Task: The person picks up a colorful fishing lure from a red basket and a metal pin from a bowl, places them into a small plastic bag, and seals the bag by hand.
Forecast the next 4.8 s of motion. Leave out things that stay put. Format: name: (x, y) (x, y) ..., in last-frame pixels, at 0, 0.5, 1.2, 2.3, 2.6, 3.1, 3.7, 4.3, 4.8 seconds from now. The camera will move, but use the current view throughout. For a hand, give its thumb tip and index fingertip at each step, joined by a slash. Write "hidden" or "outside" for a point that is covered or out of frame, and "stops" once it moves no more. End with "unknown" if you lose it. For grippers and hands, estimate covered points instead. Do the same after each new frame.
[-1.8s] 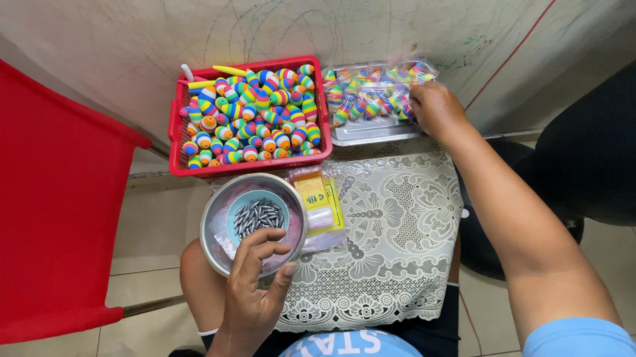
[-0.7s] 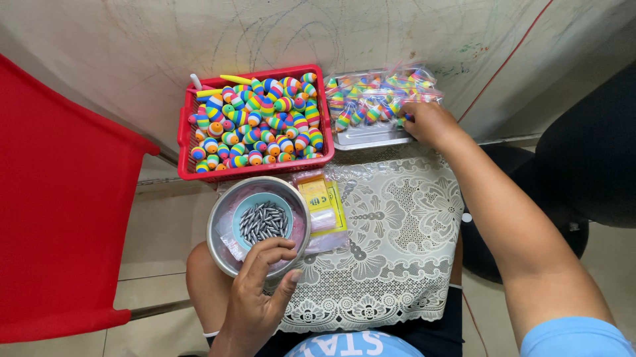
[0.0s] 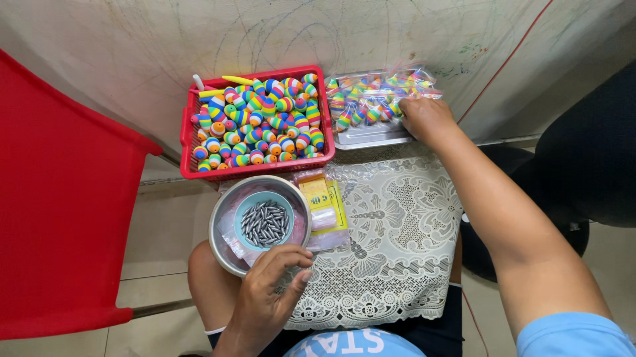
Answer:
bagged rainbow fishing lure: (409, 103) (413, 107) (429, 116) stops
left hand: (308, 272)/(310, 265) (274, 273)/(277, 265) (224, 237)/(224, 233) (239, 228)/(234, 223) (237, 227)/(230, 226) (237, 222)/(233, 221) (244, 177)/(237, 176) (279, 106)/(266, 94) (286, 205)/(273, 192)
right hand: (410, 117)/(411, 116) (407, 117)/(414, 115) (358, 245)/(362, 211) (318, 228)/(308, 211) (322, 228)/(311, 214) (318, 233)/(306, 222) (305, 243)/(299, 227) (307, 243)/(303, 227) (314, 235)/(311, 221)

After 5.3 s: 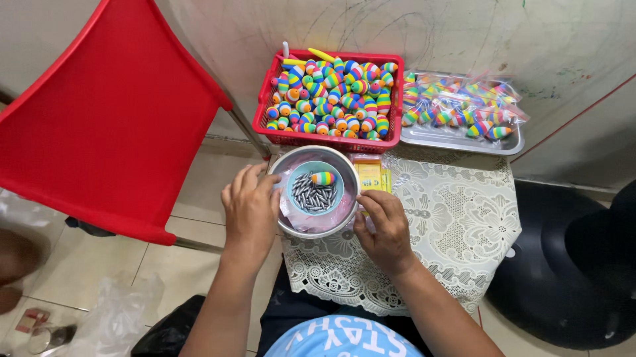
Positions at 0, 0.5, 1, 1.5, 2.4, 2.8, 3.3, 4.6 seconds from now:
left hand: (279, 192)/(279, 180) (282, 197)/(284, 178) (281, 187)/(282, 183) (270, 175)/(270, 173) (321, 197)/(323, 177) (328, 198)/(306, 164) (317, 194)/(322, 189) (316, 200)/(324, 193)

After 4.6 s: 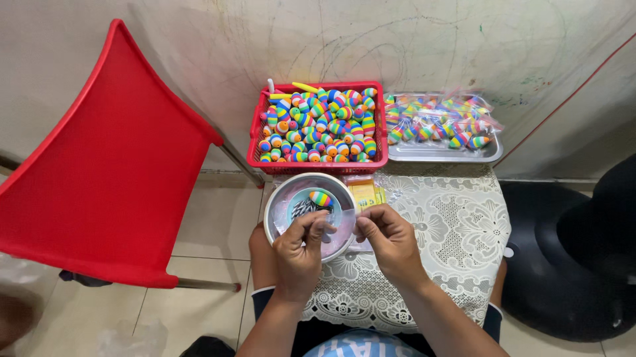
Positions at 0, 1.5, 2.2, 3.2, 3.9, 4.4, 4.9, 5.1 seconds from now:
rainbow striped fishing lure: (320, 198) (320, 198) (320, 198) (320, 198) hidden hidden (350, 185) (346, 192)
small clear plastic bag: (341, 222) (351, 219) (350, 219) (336, 237) (289, 221) (292, 217) (304, 211) (316, 211)
left hand: (319, 224)/(325, 216) (368, 239)/(345, 197) (313, 233)/(302, 208) (353, 243)/(335, 222) (304, 229)/(292, 206) (309, 225)/(288, 199) (328, 217)/(304, 186) (341, 216)/(318, 187)
right hand: (361, 221)/(358, 223) (359, 229)/(372, 205) (359, 235)/(355, 225) (339, 240)/(339, 241) (323, 201)/(321, 201) (319, 218)/(316, 201) (357, 191)/(367, 174) (353, 199)/(364, 178)

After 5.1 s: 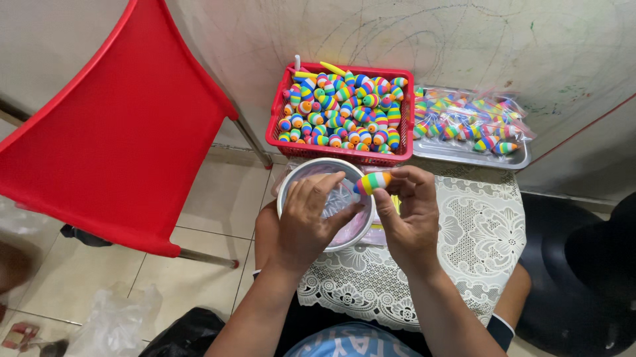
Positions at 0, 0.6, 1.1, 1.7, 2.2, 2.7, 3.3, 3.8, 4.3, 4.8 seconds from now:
rainbow striped fishing lure: (373, 182) (366, 196) (425, 191) (382, 206) (358, 204) (342, 216) (355, 238) (361, 250) (369, 245) (370, 251)
small clear plastic bag: (340, 198) (346, 207) (355, 202) (362, 210) (370, 203) (355, 213) (361, 228) (364, 240) (370, 240) (370, 244)
left hand: (365, 207)/(345, 174) (375, 209)/(363, 177) (377, 210)/(361, 176) (386, 219)/(373, 186) (380, 238)/(334, 168) (359, 223)/(351, 210) (367, 224)/(362, 219) (369, 230)/(365, 224) (371, 232)/(370, 229) (371, 236)/(365, 240)
right hand: (379, 191)/(393, 170) (372, 201)/(381, 176) (420, 197)/(442, 168) (392, 212)/(403, 203) (382, 213)/(376, 218) (371, 226)/(366, 223) (370, 238)/(378, 212) (369, 235)/(367, 231) (373, 235)/(373, 234) (370, 238)/(374, 242)

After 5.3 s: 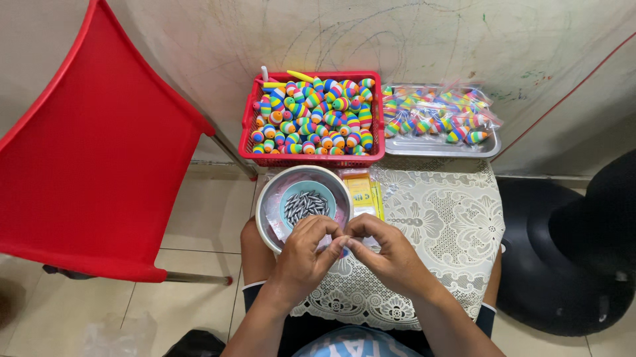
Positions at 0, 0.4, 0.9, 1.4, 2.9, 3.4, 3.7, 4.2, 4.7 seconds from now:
rainbow striped fishing lure: (343, 252) (340, 257) (332, 251) (325, 237) (441, 146) (456, 131) (441, 134) stops
small clear plastic bag: (344, 247) (342, 251) (338, 245) (341, 233) (452, 144) (460, 124) (447, 128) stops
left hand: (347, 240)/(339, 242) (344, 243)/(338, 245) (335, 237)/(329, 236) (331, 229)/(324, 227) (364, 241)/(355, 205) (414, 227)/(416, 202) (440, 180)/(437, 153) (468, 167)/(442, 141) (469, 170)/(443, 142)
right hand: (343, 243)/(345, 246) (349, 248)/(351, 251) (348, 249)/(352, 255) (356, 248)/(357, 225) (457, 147)/(451, 144) (456, 119)/(453, 120) (444, 125)/(444, 123) (445, 126)/(445, 122) (464, 143)/(469, 143)

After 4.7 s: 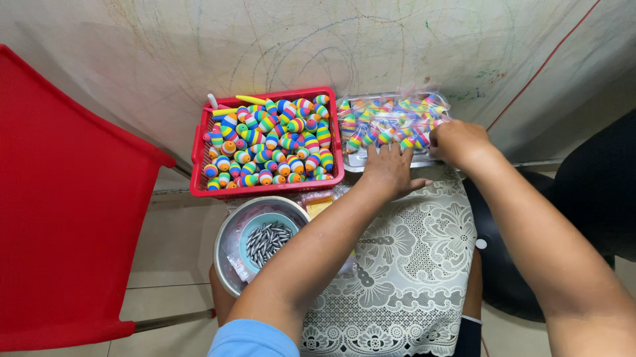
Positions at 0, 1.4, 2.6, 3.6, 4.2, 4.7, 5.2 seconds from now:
left hand: (433, 182)/(406, 154) (332, 334)/(328, 301) (322, 267)/(321, 261) (237, 254)/(234, 248) (233, 265)/(231, 262) (232, 262)/(226, 262) (212, 250)/(209, 251)
right hand: (429, 150)/(434, 149) (386, 222)/(383, 221) (399, 255)/(393, 240) (348, 242)/(340, 240) (347, 250)/(339, 247) (345, 251)/(338, 249) (349, 244)/(341, 242)

